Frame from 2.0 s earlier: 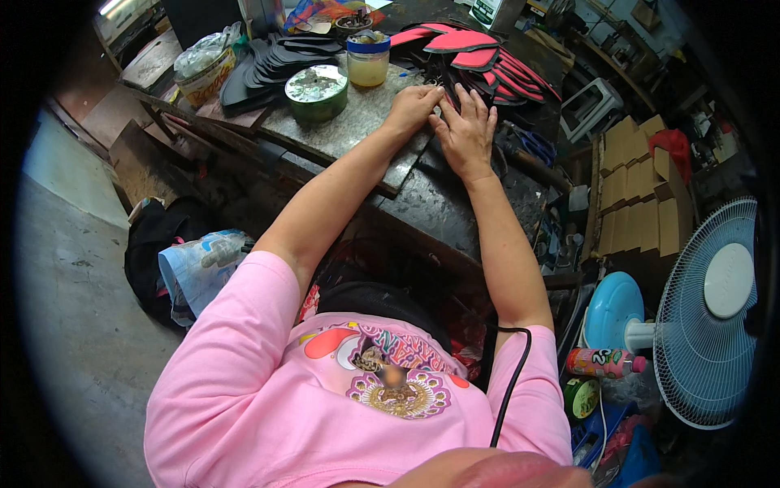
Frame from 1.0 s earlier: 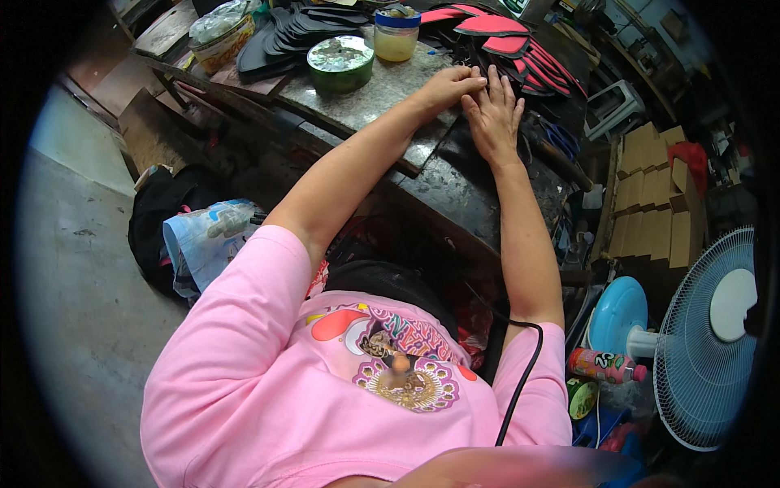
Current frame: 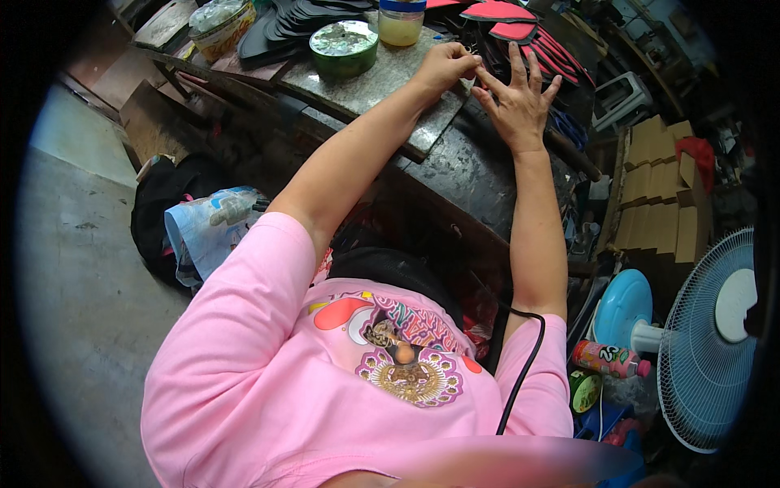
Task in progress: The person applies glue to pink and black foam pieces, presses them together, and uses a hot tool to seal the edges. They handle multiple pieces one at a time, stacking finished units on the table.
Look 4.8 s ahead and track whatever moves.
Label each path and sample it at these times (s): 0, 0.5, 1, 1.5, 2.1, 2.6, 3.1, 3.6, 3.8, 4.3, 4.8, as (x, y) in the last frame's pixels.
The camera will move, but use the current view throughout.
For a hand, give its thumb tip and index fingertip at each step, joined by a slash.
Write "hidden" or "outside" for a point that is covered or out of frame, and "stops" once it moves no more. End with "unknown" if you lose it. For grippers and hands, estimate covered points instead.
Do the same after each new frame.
left hand: (483, 57)/(479, 65) (472, 46)/(475, 60) (475, 51)/(476, 64) (492, 59)/(485, 81) (464, 31)/(505, 71) (486, 45)/(519, 79) (498, 70)/(500, 81) (477, 54)/(472, 68) (484, 65)/(474, 51) (488, 67)/(484, 74) (475, 67)/(476, 53)
right hand: (472, 89)/(477, 67) (473, 89)/(476, 67) (472, 87)/(476, 65) (545, 59)/(544, 63) (476, 99)/(491, 66) (480, 106)/(511, 72) (522, 91)/(528, 88) (514, 41)/(524, 26) (486, 51)/(501, 13) (489, 31)/(495, 1) (468, 59)/(469, 40)

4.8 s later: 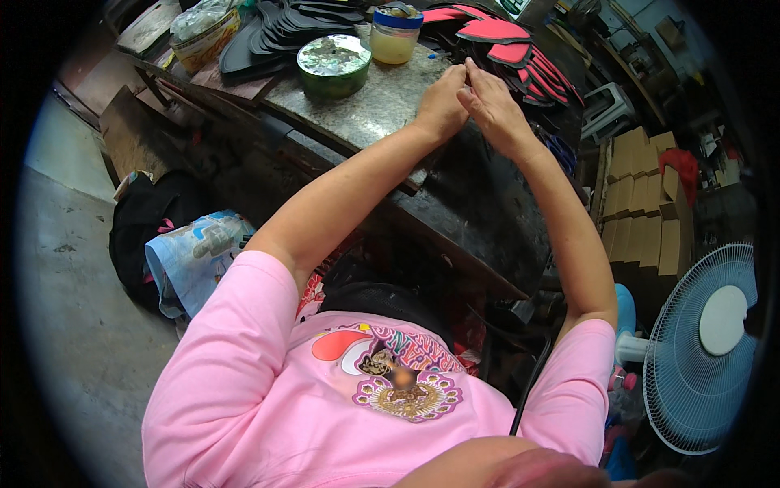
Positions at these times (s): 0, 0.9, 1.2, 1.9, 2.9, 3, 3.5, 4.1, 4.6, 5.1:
pink and black foam piece: (492, 30) (492, 30) (492, 30) (492, 30) (490, 100) (489, 100) (483, 99) (537, 126) (535, 120) (529, 118)
left hand: (468, 88)/(470, 74) (491, 89)/(492, 79) (484, 80)/(484, 74) (486, 86)/(478, 96) (516, 132)/(512, 79) (515, 138)/(509, 73) (482, 92)/(490, 78) (500, 123)/(500, 121) (497, 117)/(500, 120) (493, 121)/(500, 127)
right hand: (465, 82)/(464, 60) (492, 98)/(479, 107) (494, 98)/(479, 100) (507, 60)/(504, 43) (566, 122)/(558, 99) (555, 131)/(548, 108) (537, 133)/(531, 122) (523, 134)/(527, 126) (526, 131)/(532, 121) (522, 133)/(525, 119)

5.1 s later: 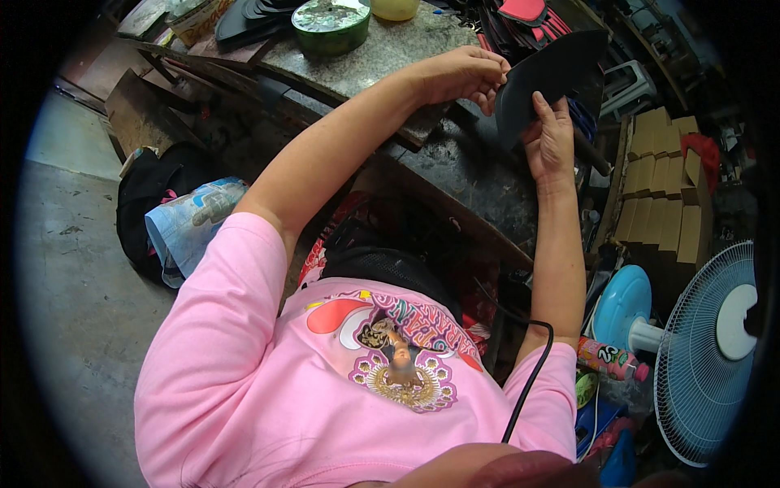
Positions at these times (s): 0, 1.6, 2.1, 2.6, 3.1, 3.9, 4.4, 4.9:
pink and black foam piece: (545, 77) (405, 134) (387, 134) (385, 143) (382, 144) (384, 143) (381, 145) (380, 133)
red-handled metal tool: (492, 80) (492, 80) (512, 77) (504, 52) (502, 51) (494, 47) (495, 51) (501, 59)
left hand: (504, 77)/(512, 84) (443, 101)/(470, 75) (430, 92)/(440, 69) (434, 91)/(440, 75) (433, 91)/(441, 78) (433, 93)/(438, 80) (434, 92)/(440, 74) (424, 100)/(418, 68)
right hand: (537, 92)/(540, 78) (498, 68)/(512, 70) (520, 102)/(523, 106) (471, 63)/(481, 58) (468, 61)/(483, 59) (461, 63)/(477, 59) (455, 68)/(469, 63) (459, 69)/(472, 67)

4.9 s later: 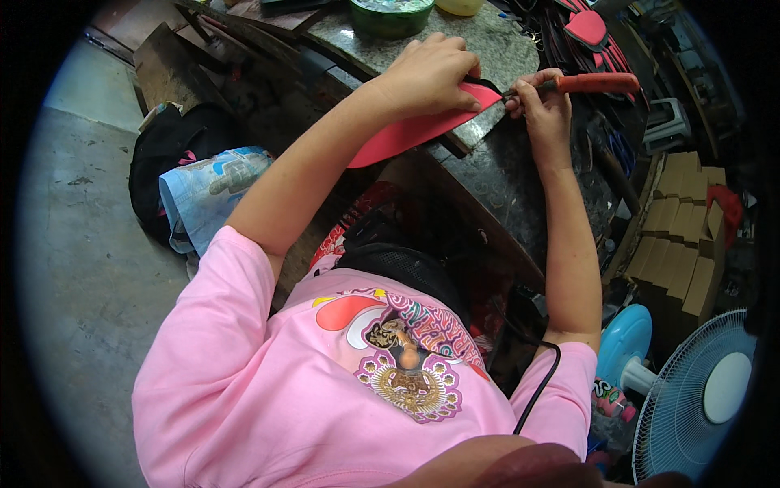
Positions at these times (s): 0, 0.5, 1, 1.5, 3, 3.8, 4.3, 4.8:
pink and black foam piece: (422, 128) (436, 132) (441, 129) (441, 131) (444, 129) (450, 126) (456, 125) (460, 123)
red-handled metal tool: (569, 84) (590, 94) (590, 88) (573, 82) (563, 70) (547, 68) (554, 69) (561, 69)
left hand: (474, 104)/(473, 69) (488, 92)/(492, 76) (488, 94)/(496, 79) (488, 94)/(497, 82) (476, 95)/(479, 81) (475, 86)/(469, 73) (479, 96)/(476, 84) (480, 98)/(473, 88)
right hand: (515, 79)/(528, 80) (544, 75)/(556, 78) (543, 76)/(554, 81) (522, 79)/(536, 81) (512, 72)/(523, 72) (499, 74)/(511, 72) (504, 72)/(513, 72) (506, 69)/(517, 68)

